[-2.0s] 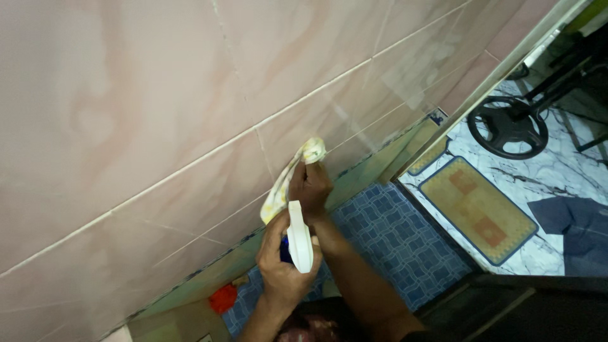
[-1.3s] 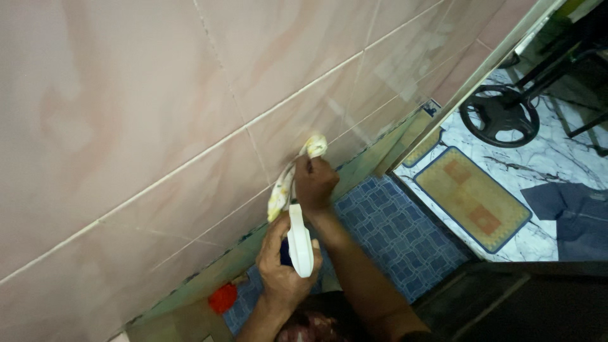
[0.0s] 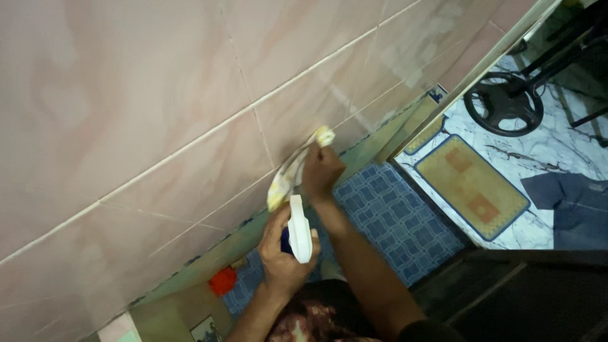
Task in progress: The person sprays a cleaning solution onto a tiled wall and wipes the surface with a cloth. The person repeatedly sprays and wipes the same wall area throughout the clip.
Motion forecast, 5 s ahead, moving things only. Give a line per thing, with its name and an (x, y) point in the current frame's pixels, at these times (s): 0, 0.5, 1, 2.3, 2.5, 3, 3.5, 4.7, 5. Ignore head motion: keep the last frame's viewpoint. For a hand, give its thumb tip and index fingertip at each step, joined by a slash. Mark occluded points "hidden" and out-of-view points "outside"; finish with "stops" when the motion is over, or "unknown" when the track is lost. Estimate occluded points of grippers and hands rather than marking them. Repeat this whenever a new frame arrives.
blue spray bottle with white trigger head: (297, 234) (297, 231) (301, 237) (304, 246) stops
white and yellow cloth: (302, 159) (313, 152) (331, 140) (316, 141) (302, 163) (316, 143) (312, 154) (309, 155) (304, 161)
left hand: (312, 232)/(289, 206) (312, 230)/(290, 203) (315, 235)/(294, 209) (318, 242)/(298, 214) (321, 240)/(302, 214) (322, 244)/(302, 216) (316, 241)/(293, 214) stops
right hand: (318, 145)/(316, 157) (334, 135)/(330, 150) (351, 121)/(347, 135) (323, 135)/(318, 142) (308, 150)/(307, 152) (318, 140)/(317, 128) (313, 155)/(314, 145) (320, 147)/(317, 153) (304, 161)/(305, 153)

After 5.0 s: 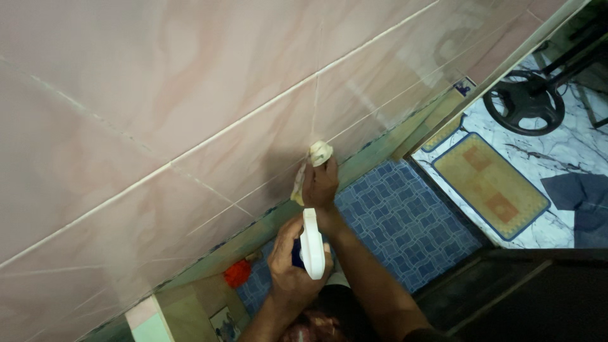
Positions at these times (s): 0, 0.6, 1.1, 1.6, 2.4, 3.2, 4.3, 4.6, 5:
blue spray bottle with white trigger head: (310, 248) (308, 247) (309, 243) (313, 233) (287, 254) (244, 276) (234, 286) (240, 278) (277, 258)
white and yellow cloth: (315, 160) (324, 149) (319, 115) (308, 159) (319, 209) (300, 222) (318, 273) (329, 257) (336, 258)
left hand: (326, 242)/(305, 216) (322, 240)/(299, 214) (323, 237)/(295, 212) (326, 227)/(293, 205) (300, 247)/(259, 236) (263, 271)/(220, 248) (254, 283)/(215, 259) (259, 267)/(219, 255) (298, 256)/(256, 238)
right hand: (315, 159)/(316, 151) (307, 152)/(310, 145) (308, 125)/(310, 119) (299, 170)/(301, 164) (316, 181)/(301, 180) (318, 202)/(305, 194) (343, 252)/(324, 240) (352, 238)/(334, 228) (352, 238)/(338, 227)

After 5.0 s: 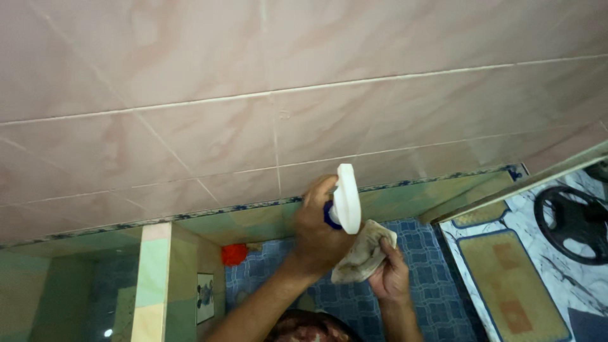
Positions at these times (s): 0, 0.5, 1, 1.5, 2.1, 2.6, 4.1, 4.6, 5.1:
blue spray bottle with white trigger head: (344, 203) (336, 214) (289, 213) (281, 206) (278, 207) (281, 218) (297, 190) (294, 192) (293, 202)
white and yellow cloth: (365, 253) (370, 201) (313, 117) (312, 148) (313, 153) (361, 119) (376, 108) (392, 100) (353, 109)
left hand: (359, 211)/(337, 179) (354, 221)/(338, 187) (305, 215)/(288, 184) (298, 209)/(280, 178) (294, 205)/(277, 174) (294, 215)/(283, 186) (317, 194)/(303, 158) (310, 196)/(297, 160) (310, 205)/(298, 164)
right hand: (387, 240)/(376, 227) (354, 210)/(358, 199) (286, 128)/(295, 114) (287, 149)/(289, 144) (287, 157)/(289, 153) (352, 107)/(355, 99) (354, 105)/(356, 98) (376, 98)/(377, 96) (342, 100)/(350, 97)

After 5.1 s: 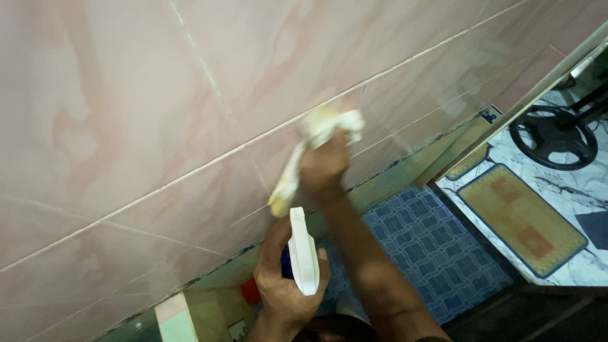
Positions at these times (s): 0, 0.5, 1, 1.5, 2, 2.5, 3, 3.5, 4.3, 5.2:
blue spray bottle with white trigger head: (299, 256) (300, 257) (304, 263) (316, 235) (307, 227) (302, 237) (309, 237) (311, 245) (315, 247) (318, 248)
white and yellow cloth: (321, 131) (298, 158) (315, 156) (364, 130) (355, 142) (314, 172) (337, 164) (361, 157) (359, 164) (325, 182)
left hand: (317, 250)/(290, 216) (319, 253)/(292, 220) (321, 256)/(296, 224) (334, 234)/(310, 204) (322, 228)/(303, 198) (316, 236)/(295, 205) (324, 236)/(302, 206) (326, 244)/(306, 214) (328, 246)/(310, 217) (334, 249)/(314, 216)
right hand: (307, 126)/(314, 121) (307, 150)/(315, 145) (314, 149)/(319, 142) (349, 134)/(350, 128) (349, 142)/(349, 138) (317, 167)/(314, 169) (336, 161)/(334, 159) (377, 140)/(363, 157) (373, 154)/(361, 161) (336, 173)/(331, 182)

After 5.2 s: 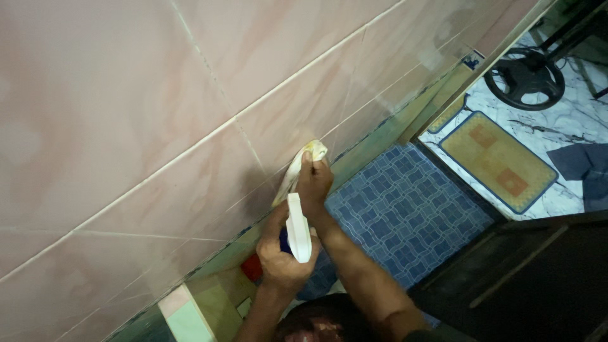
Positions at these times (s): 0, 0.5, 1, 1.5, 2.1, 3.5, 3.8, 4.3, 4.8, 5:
blue spray bottle with white trigger head: (295, 233) (291, 238) (282, 248) (279, 248) (274, 256) (258, 237) (256, 247) (264, 249) (268, 241) (275, 243)
white and yellow cloth: (301, 161) (328, 138) (305, 154) (305, 151) (276, 165) (259, 133) (261, 160) (258, 129) (278, 158) (282, 146)
left hand: (312, 231)/(288, 200) (305, 234)/(282, 205) (298, 241)/(273, 216) (294, 240)/(267, 215) (291, 250)/(263, 223) (274, 229)/(239, 205) (273, 235)/(240, 210) (279, 239)/(246, 215) (282, 233)/(250, 213) (290, 234)/(259, 211)
right hand: (311, 151)/(308, 161) (333, 131)/(326, 137) (310, 144)/(310, 148) (311, 144)/(307, 146) (262, 171)/(263, 167) (241, 154)/(242, 148) (244, 170)/(246, 166) (242, 141)/(241, 142) (266, 161)/(262, 161) (269, 146)/(265, 142)

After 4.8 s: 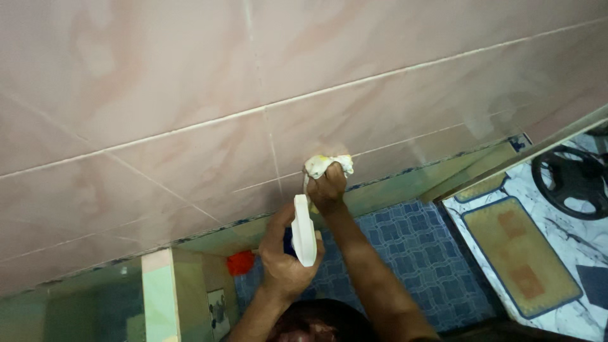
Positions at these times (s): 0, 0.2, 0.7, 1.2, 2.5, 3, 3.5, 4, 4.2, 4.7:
blue spray bottle with white trigger head: (301, 235) (306, 239) (317, 235) (320, 228) (296, 239) (285, 244) (286, 244) (277, 255) (278, 255) (276, 246)
white and yellow cloth: (324, 165) (333, 156) (366, 129) (373, 123) (326, 163) (313, 173) (333, 203) (323, 237) (325, 238) (330, 248)
left hand: (315, 233)/(294, 204) (321, 236)/(302, 206) (330, 231)/(308, 199) (334, 227)/(312, 195) (310, 236)/(289, 208) (301, 241)/(279, 215) (302, 248)/(274, 215) (295, 259)/(261, 229) (296, 260)/(265, 231) (292, 247)/(265, 218)
right hand: (312, 165)/(309, 163) (321, 152)/(320, 147) (365, 115)/(366, 110) (360, 117)/(359, 114) (325, 158)/(327, 155) (321, 162)/(317, 171) (364, 189)/(348, 179) (330, 226)/(323, 222) (336, 234)/(327, 222) (346, 235)/(331, 231)

